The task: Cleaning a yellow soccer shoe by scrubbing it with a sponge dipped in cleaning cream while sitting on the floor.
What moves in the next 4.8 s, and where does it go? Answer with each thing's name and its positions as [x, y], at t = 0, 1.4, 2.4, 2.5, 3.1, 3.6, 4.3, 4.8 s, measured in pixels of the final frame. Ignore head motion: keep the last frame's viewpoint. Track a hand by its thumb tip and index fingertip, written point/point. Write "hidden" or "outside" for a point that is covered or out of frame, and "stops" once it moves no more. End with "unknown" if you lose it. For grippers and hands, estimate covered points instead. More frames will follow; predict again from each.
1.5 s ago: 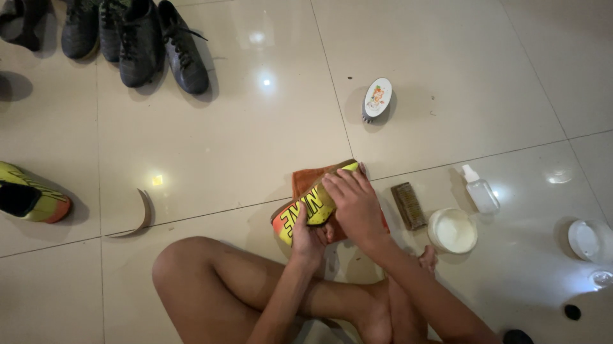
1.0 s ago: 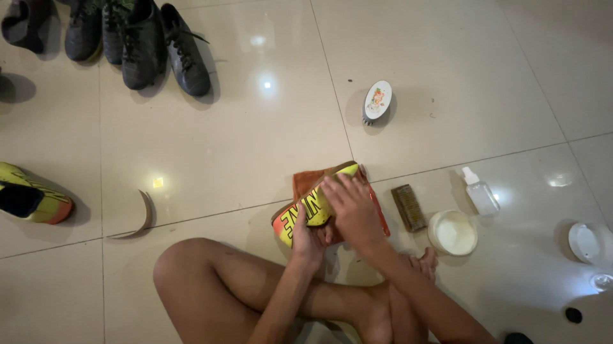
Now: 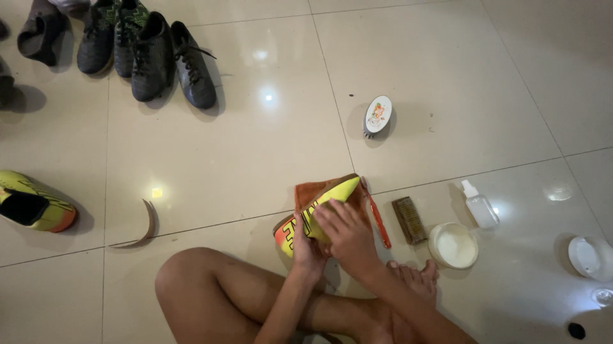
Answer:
round olive-yellow sponge: [322, 225] [329, 224] [332, 220] [339, 211] [336, 215] [334, 225] stops
right hand: [341, 231]/[315, 210] [329, 232]/[319, 211] [325, 235]/[326, 204] [349, 218]/[332, 197] [352, 221]/[332, 200] [346, 231]/[332, 205] [342, 226]/[327, 206] [352, 236]/[329, 207]

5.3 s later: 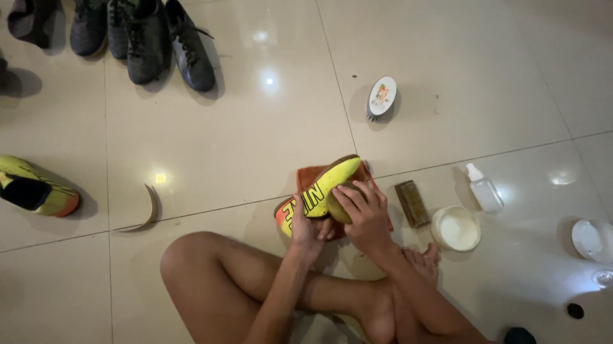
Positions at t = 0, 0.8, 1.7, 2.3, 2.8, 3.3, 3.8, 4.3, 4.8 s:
yellow Nike soccer shoe: [315, 196] [316, 196] [318, 195] [316, 191] [317, 194] [317, 196] [320, 200] [322, 201] [327, 204]
round olive-yellow sponge: [340, 204] [333, 214] [331, 218] [336, 212] [340, 209] [342, 204] [344, 207] [345, 209] [348, 194]
left hand: [294, 198]/[330, 202] [296, 199]/[328, 205] [300, 202]/[334, 209] [302, 193]/[339, 215] [304, 200]/[343, 207] [307, 200]/[338, 227] [313, 201]/[347, 216] [313, 200]/[351, 213] [314, 209]/[352, 223]
right hand: [351, 221]/[331, 191] [346, 228]/[325, 199] [338, 221]/[326, 197] [338, 214]/[329, 192] [334, 216]/[332, 193] [343, 210]/[338, 189] [338, 214]/[335, 189] [354, 210]/[338, 190] [364, 201]/[343, 177]

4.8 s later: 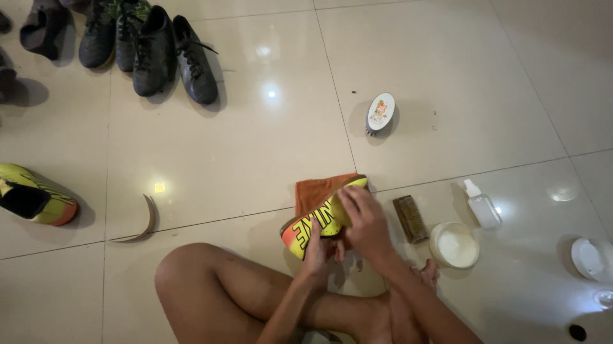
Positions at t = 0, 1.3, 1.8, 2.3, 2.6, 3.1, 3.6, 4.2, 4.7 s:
round olive-yellow sponge: [343, 207] [342, 206] [332, 212] [337, 209] [318, 222] [344, 211] [348, 208] [344, 206] [337, 215]
left hand: [309, 222]/[347, 236] [307, 216]/[331, 204] [295, 207]/[323, 207] [291, 209]/[322, 213] [302, 208]/[322, 218] [320, 206]/[323, 218] [317, 201]/[318, 221] [320, 203]/[320, 218] [319, 206]/[322, 220]
right hand: [358, 215]/[338, 191] [358, 221]/[336, 194] [344, 229]/[324, 198] [353, 224]/[333, 192] [330, 229]/[314, 203] [345, 218]/[339, 194] [350, 217]/[343, 193] [351, 225]/[335, 194] [346, 224]/[329, 199]

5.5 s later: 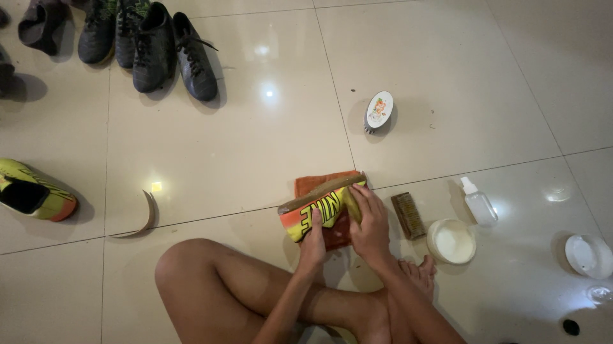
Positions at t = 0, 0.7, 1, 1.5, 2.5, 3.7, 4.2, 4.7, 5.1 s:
yellow Nike soccer shoe: [322, 206] [318, 205] [317, 205] [315, 204] [312, 202] stops
round olive-yellow sponge: [353, 204] [344, 209] [344, 208] [335, 214] [335, 212] [323, 229] [317, 232] stops
left hand: [325, 197]/[327, 219] [322, 203]/[324, 208] [307, 200]/[328, 200] [296, 204]/[334, 205] [287, 201]/[323, 194] [287, 200]/[322, 198] [292, 202]/[325, 202] [289, 202]/[326, 203] [286, 204]/[323, 201]
right hand: [355, 211]/[350, 189] [347, 212]/[343, 189] [341, 212]/[336, 194] [335, 215]/[324, 199] [330, 218]/[326, 197] [335, 234]/[317, 210] [333, 232]/[312, 211] [333, 227]/[311, 212] [333, 225]/[313, 211]

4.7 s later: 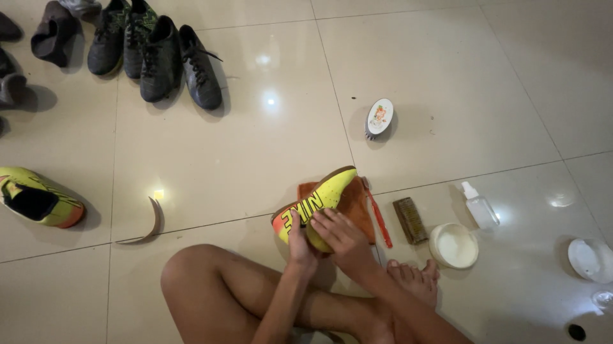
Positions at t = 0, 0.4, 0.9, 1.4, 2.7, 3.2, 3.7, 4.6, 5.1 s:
left hand: [292, 206]/[328, 208] [289, 208]/[326, 206] [291, 211]/[323, 210] [287, 208]/[326, 209] [292, 205]/[325, 207] [294, 206]/[324, 206] [293, 207]/[317, 196] [292, 211]/[317, 201] [295, 212]/[318, 200]
right hand: [335, 230]/[313, 216] [335, 229]/[316, 215] [329, 236]/[311, 223] [338, 237]/[312, 219] [324, 235]/[313, 220] [335, 238]/[317, 222] [402, 269]/[432, 257] [390, 277]/[390, 268] [392, 279]/[391, 270]

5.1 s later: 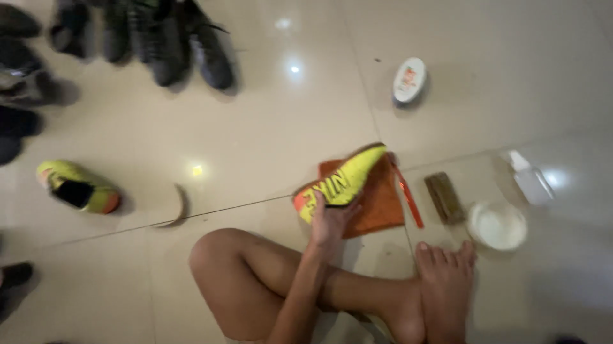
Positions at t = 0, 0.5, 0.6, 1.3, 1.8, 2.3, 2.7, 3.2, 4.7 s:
yellow Nike soccer shoe: [338, 183] [340, 182] [343, 182] [346, 187] [345, 191] [346, 189] [344, 192] [337, 161] [430, 192]
round olive-yellow sponge: hidden [550, 216] [436, 172] [370, 182] [373, 185] [370, 185] [375, 180] [380, 143] [461, 278]
left hand: [316, 193]/[342, 179] [319, 190]/[345, 175] [325, 188]/[348, 174] [324, 184]/[356, 180] [329, 188]/[357, 186] [324, 187]/[357, 187] [329, 183]/[357, 183] [326, 169]/[347, 154] [364, 207]/[429, 177]
right hand: [424, 262]/[422, 253] [422, 261]/[423, 248] [425, 231]/[426, 222] [375, 194]/[359, 171] [384, 199]/[366, 172] [387, 203]/[365, 174] [387, 199]/[366, 171] [380, 154]/[374, 129] [477, 302]/[438, 252]

